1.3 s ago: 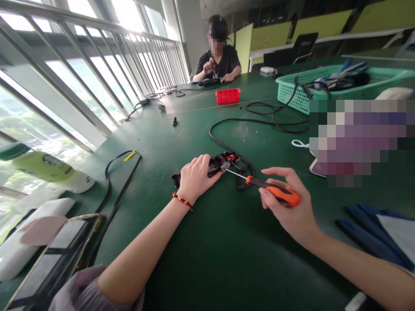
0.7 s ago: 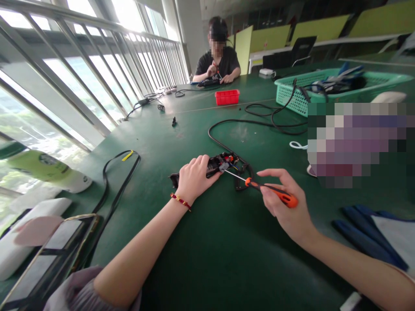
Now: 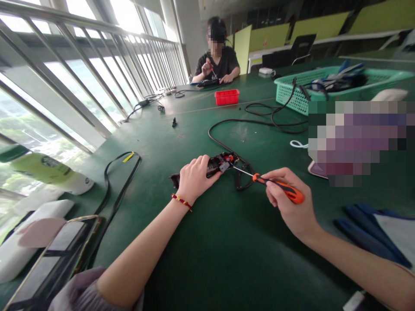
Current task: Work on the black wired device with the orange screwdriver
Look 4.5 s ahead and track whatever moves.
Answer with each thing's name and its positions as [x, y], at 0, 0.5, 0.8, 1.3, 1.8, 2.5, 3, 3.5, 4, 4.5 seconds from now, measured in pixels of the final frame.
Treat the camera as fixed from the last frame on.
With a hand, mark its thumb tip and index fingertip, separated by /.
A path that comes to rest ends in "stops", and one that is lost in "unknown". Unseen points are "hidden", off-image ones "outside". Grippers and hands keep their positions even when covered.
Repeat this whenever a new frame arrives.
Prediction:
orange and black screwdriver: [268, 182] [266, 175] [266, 173] [265, 179] [264, 181] [265, 181] [265, 176] [263, 180] [262, 184] [263, 178]
right hand: [267, 183]/[264, 183] [265, 183]/[270, 167] [265, 181]/[274, 164] [265, 181]/[274, 164] [266, 180]/[264, 172] [263, 181]/[264, 168] [263, 182]/[268, 165] [261, 183]/[267, 167] [258, 186]/[263, 174] [262, 185]/[268, 167]

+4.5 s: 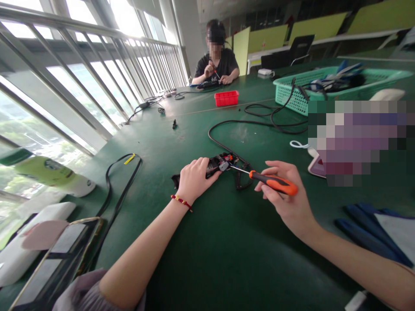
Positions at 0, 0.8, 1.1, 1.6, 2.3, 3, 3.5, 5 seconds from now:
orange and black screwdriver: [263, 179] [258, 189] [244, 209] [243, 207] [244, 206] [263, 176] [255, 179] [252, 182]
black wired device: [207, 169] [207, 169] [203, 170] [126, 167] [118, 173] [214, 180] [209, 168] [209, 167]
left hand: [219, 171]/[209, 168] [218, 171]/[209, 168] [211, 173]/[203, 169] [144, 169]/[129, 175] [126, 182]/[116, 174] [214, 185]/[218, 171] [174, 171]/[176, 159] [222, 165]/[225, 167]
right hand: [262, 185]/[267, 168] [252, 199]/[249, 187] [245, 220]/[233, 212] [245, 221]/[233, 212] [245, 219]/[234, 211] [255, 188]/[252, 173] [253, 193]/[246, 179] [250, 195]/[242, 182]

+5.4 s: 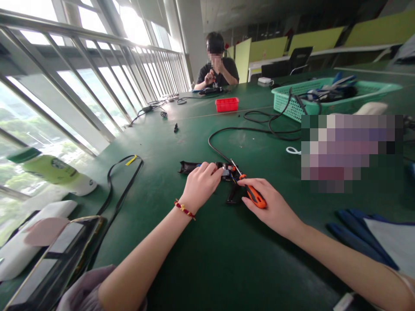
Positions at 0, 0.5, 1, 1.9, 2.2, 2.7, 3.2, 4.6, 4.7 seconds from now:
orange and black screwdriver: [249, 186] [249, 186] [253, 187] [257, 192] [257, 189] [259, 193] [255, 197] [259, 196] [259, 193]
left hand: [221, 174]/[222, 173] [214, 177]/[220, 169] [214, 192]/[214, 194] [225, 177]/[225, 178] [228, 178]/[227, 179] [221, 180]/[218, 159] [220, 181]/[210, 168] [222, 179]/[214, 167] [222, 179]/[214, 168]
right hand: [247, 199]/[239, 186] [246, 198]/[240, 185] [248, 194]/[245, 189] [252, 197]/[250, 197] [252, 195]/[249, 194] [258, 199]/[258, 191] [254, 203]/[256, 199] [257, 198]/[259, 185] [258, 199]/[263, 182]

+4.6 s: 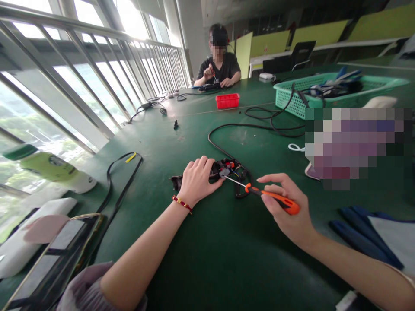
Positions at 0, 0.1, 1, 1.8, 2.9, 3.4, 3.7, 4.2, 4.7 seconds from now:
right hand: [259, 196]/[261, 183] [260, 196]/[265, 180] [260, 198]/[268, 172] [260, 197]/[266, 174] [255, 201]/[258, 184] [257, 205]/[262, 178] [259, 201]/[271, 172] [257, 203]/[264, 177] [256, 200]/[264, 175]

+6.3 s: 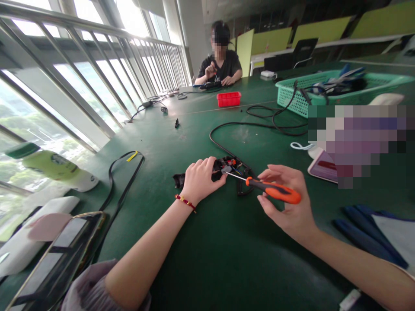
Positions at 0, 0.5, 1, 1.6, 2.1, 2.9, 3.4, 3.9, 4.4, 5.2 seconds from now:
orange and black screwdriver: [262, 186] [263, 190] [264, 195] [269, 188] [269, 181] [268, 188] [267, 184] [267, 178] [268, 184] [268, 183]
right hand: [261, 197]/[270, 171] [259, 196]/[269, 172] [262, 197]/[260, 196] [267, 189]/[266, 184] [264, 188]/[272, 174] [263, 189]/[266, 179] [263, 189]/[270, 175] [264, 190]/[277, 167] [262, 188]/[274, 169] [262, 189]/[276, 167]

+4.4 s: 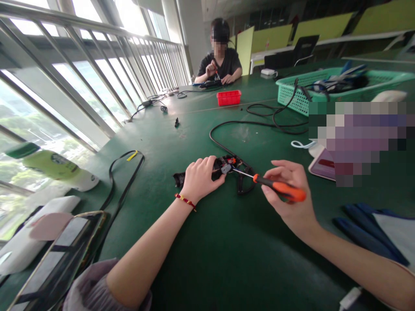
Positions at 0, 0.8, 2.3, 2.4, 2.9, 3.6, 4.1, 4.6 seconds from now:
orange and black screwdriver: [268, 183] [268, 182] [264, 190] [263, 191] [242, 213] [242, 211] [258, 183] [252, 183]
black wired device: [208, 170] [208, 170] [208, 170] [208, 170] [185, 173] [124, 168] [171, 160] [204, 159]
left hand: [222, 173]/[216, 162] [222, 174]/[215, 162] [219, 173]/[215, 162] [217, 174]/[215, 163] [191, 180]/[187, 180] [134, 177]/[122, 172] [175, 168]/[173, 160] [186, 161]/[181, 150]
right hand: [262, 187]/[274, 168] [262, 188]/[277, 165] [258, 193]/[260, 182] [256, 195]/[257, 189] [248, 223]/[232, 218] [248, 221]/[233, 216] [253, 196]/[249, 183] [250, 198]/[242, 181]

